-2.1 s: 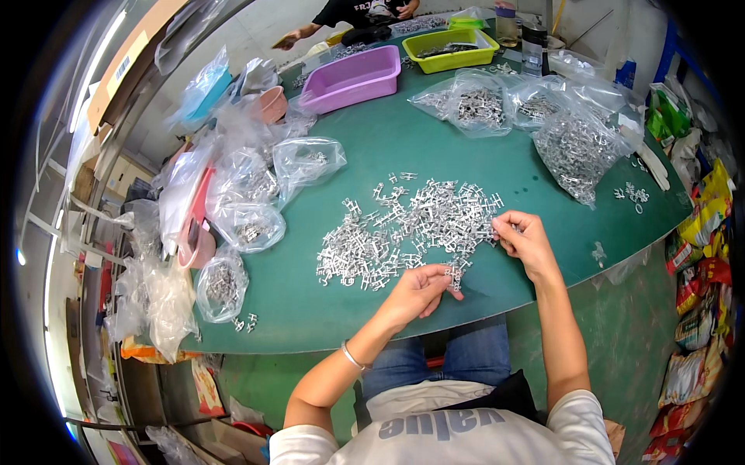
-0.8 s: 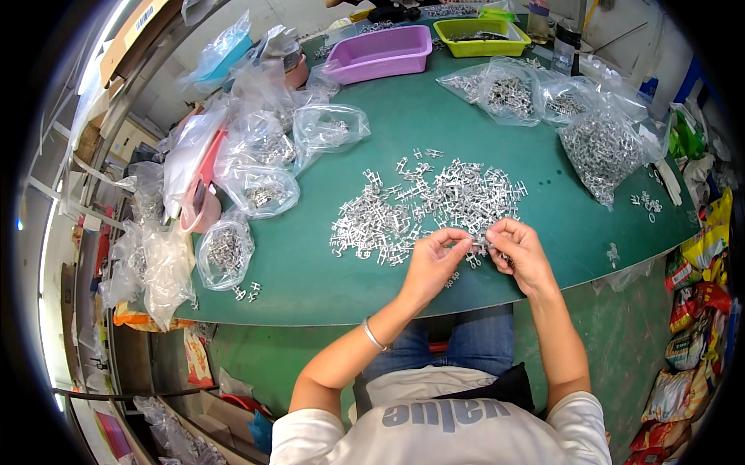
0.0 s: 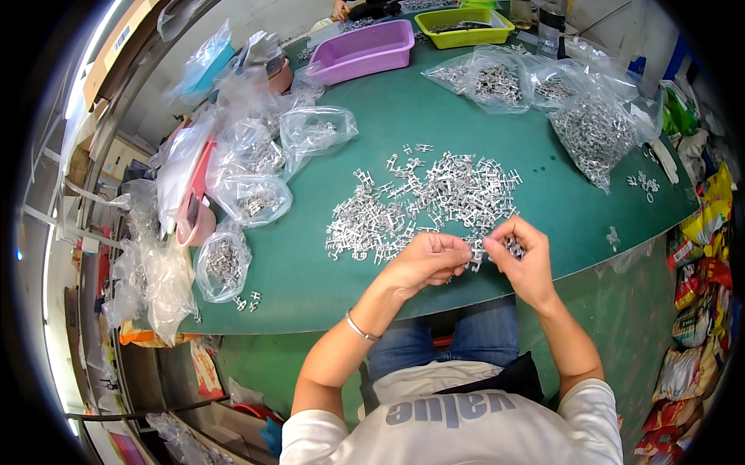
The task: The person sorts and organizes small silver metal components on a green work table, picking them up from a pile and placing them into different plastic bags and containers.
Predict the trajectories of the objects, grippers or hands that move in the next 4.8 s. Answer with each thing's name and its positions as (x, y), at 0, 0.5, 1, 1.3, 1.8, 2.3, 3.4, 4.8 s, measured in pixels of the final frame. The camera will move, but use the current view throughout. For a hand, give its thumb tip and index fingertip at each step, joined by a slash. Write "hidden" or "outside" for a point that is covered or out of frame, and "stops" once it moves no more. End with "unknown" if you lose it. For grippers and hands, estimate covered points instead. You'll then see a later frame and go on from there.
handful of small silver metal clips: (514, 245) (525, 255) (522, 263) (519, 275) (525, 271) (514, 278) (522, 222) (508, 191)
left hand: (469, 253)/(470, 258) (475, 257)/(478, 254) (475, 245)/(480, 255) (474, 251)/(477, 263) (481, 256)/(485, 257) (479, 269)/(485, 279) (457, 215)/(454, 205) (448, 218)/(448, 199)
right hand: (485, 239)/(492, 243) (495, 255)/(499, 252) (496, 257)/(498, 254) (498, 265)/(503, 263) (503, 260)/(502, 264) (499, 268)/(490, 261) (518, 194)/(502, 189) (508, 163)/(495, 165)

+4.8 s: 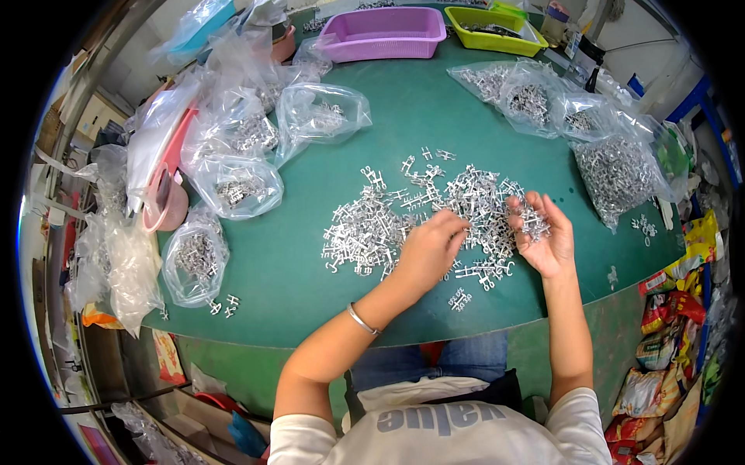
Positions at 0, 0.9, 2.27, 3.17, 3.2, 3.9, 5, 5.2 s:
handful of small silver metal clips: (532, 222) (532, 254) (537, 255) (515, 270) (515, 271) (517, 242) (562, 252) (555, 215)
left hand: (464, 239)/(467, 219) (481, 259)/(484, 251) (495, 264)/(496, 249) (488, 257)/(490, 257) (488, 253)/(489, 255) (478, 233)/(479, 235) (470, 240)/(476, 235) (473, 240)/(479, 236)
right hand: (538, 193)/(524, 192) (518, 255)/(518, 245) (515, 248)/(515, 247) (508, 240)/(498, 244) (509, 241)/(499, 244) (540, 218)/(521, 220) (569, 225)/(560, 222) (568, 202)/(556, 193)

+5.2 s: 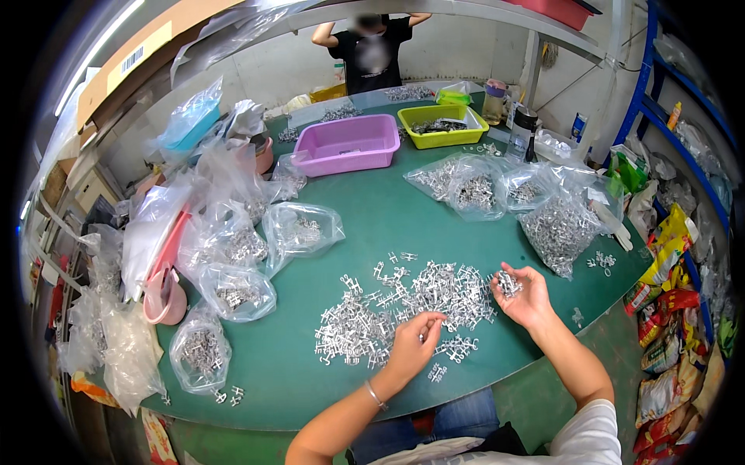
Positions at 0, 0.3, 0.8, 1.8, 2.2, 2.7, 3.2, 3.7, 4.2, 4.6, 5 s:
handful of small silver metal clips: (508, 284) (488, 207) hidden hidden hidden hidden hidden hidden hidden hidden hidden
small bunch of silver metal clips: hidden hidden hidden hidden hidden hidden hidden (447, 272) (447, 294) (432, 300) hidden
left hand: (438, 323)/(443, 319) (436, 327)/(441, 321) (431, 324)/(436, 318) (396, 315)/(401, 306) (418, 341)/(415, 325) (386, 312)/(379, 302) (374, 308)/(371, 290) (376, 306)/(378, 294) (378, 306)/(382, 295) (391, 311)/(392, 297) (405, 323)/(404, 306)
right hand: (516, 270)/(505, 265) (503, 191)/(496, 192) (459, 244)/(458, 232) (458, 273)/(456, 262) (439, 299)/(437, 292) (444, 290)/(444, 283) (443, 285)/(435, 277) (446, 267)/(437, 262) (434, 306)/(437, 298) (427, 307)/(413, 302) (421, 321)/(420, 320)

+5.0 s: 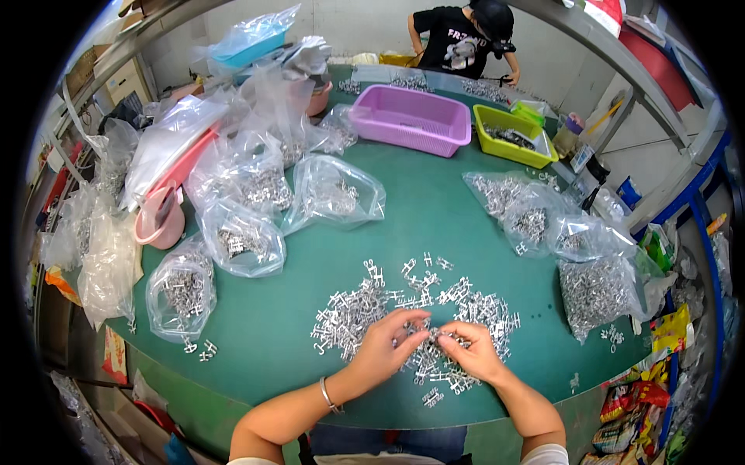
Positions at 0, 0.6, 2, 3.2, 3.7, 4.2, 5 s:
tangled silver metal clips: (433, 335) (436, 329) (440, 336) (441, 337) (442, 341) (447, 348) (437, 342)
left hand: (421, 336)/(426, 316) (423, 335)/(429, 314) (425, 337)/(428, 329) (432, 346)/(433, 342) (432, 346)/(434, 350) (434, 350)/(438, 358) (430, 344)/(430, 344)
right hand: (439, 339)/(436, 336) (447, 328)/(438, 341) (452, 321)/(452, 349) (450, 326)/(452, 341) (451, 336)/(450, 340) (453, 350)/(455, 348) (451, 345)/(449, 337)

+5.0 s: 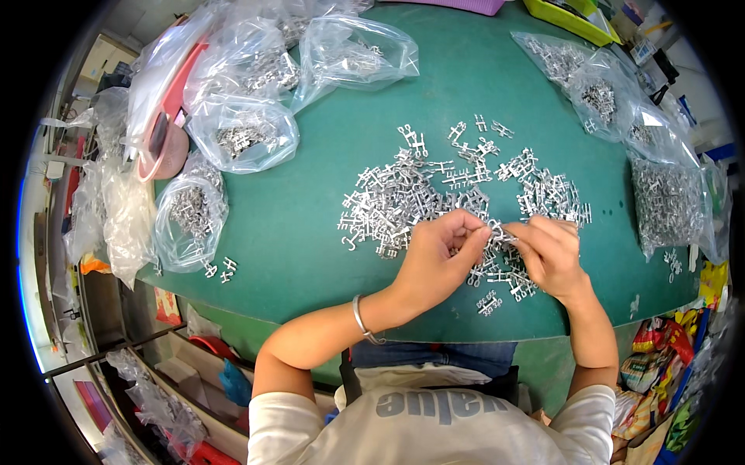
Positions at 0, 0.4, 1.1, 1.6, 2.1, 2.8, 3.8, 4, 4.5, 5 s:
tangled silver metal clips: (497, 234) (500, 239) (511, 234) (478, 183) (457, 160) hidden hidden hidden hidden hidden
left hand: (489, 237)/(488, 237) (488, 236)/(485, 229) (499, 235)/(509, 229) (476, 196)/(483, 185) (460, 161)/(465, 159) (408, 161)/(423, 158) (430, 235)/(430, 203) (432, 237)/(434, 204) (435, 242)/(442, 213) (426, 221)/(426, 199)
right hand: (514, 239)/(512, 229) (502, 258)/(506, 257) (519, 257)/(522, 272) (513, 245)/(517, 245) (529, 201)/(524, 194) (506, 225)/(507, 207) (499, 197)/(507, 184) (514, 202)/(522, 190) (543, 183)/(542, 188) (491, 216)/(489, 192)

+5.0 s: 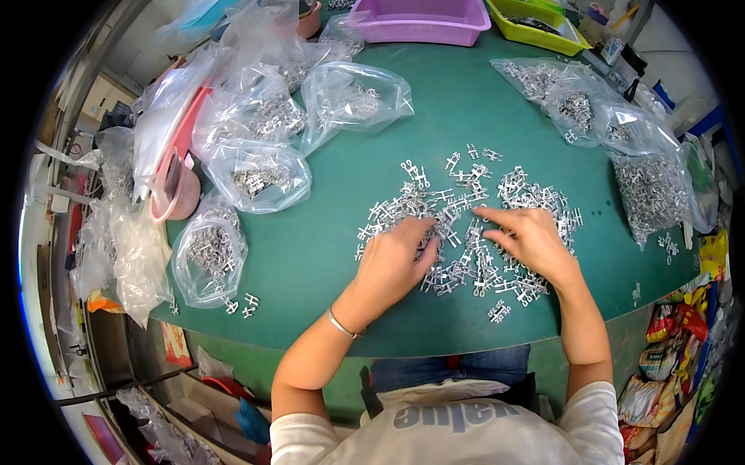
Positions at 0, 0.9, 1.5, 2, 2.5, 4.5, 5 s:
small bunch of silver metal clips: hidden (506, 227) (464, 247) (468, 270) (472, 275) hidden hidden
left hand: (433, 243)/(431, 224) (423, 245)/(431, 212) (446, 254)/(462, 229) (459, 280)/(483, 251) (466, 285)/(490, 256) (361, 407)/(363, 410) (368, 407)/(372, 410)
right hand: (490, 232)/(486, 211) (493, 233)/(499, 217) (469, 255)/(463, 232) (507, 177)/(501, 158) (502, 200)/(498, 188) (519, 430)/(526, 424) (465, 338)/(463, 335)

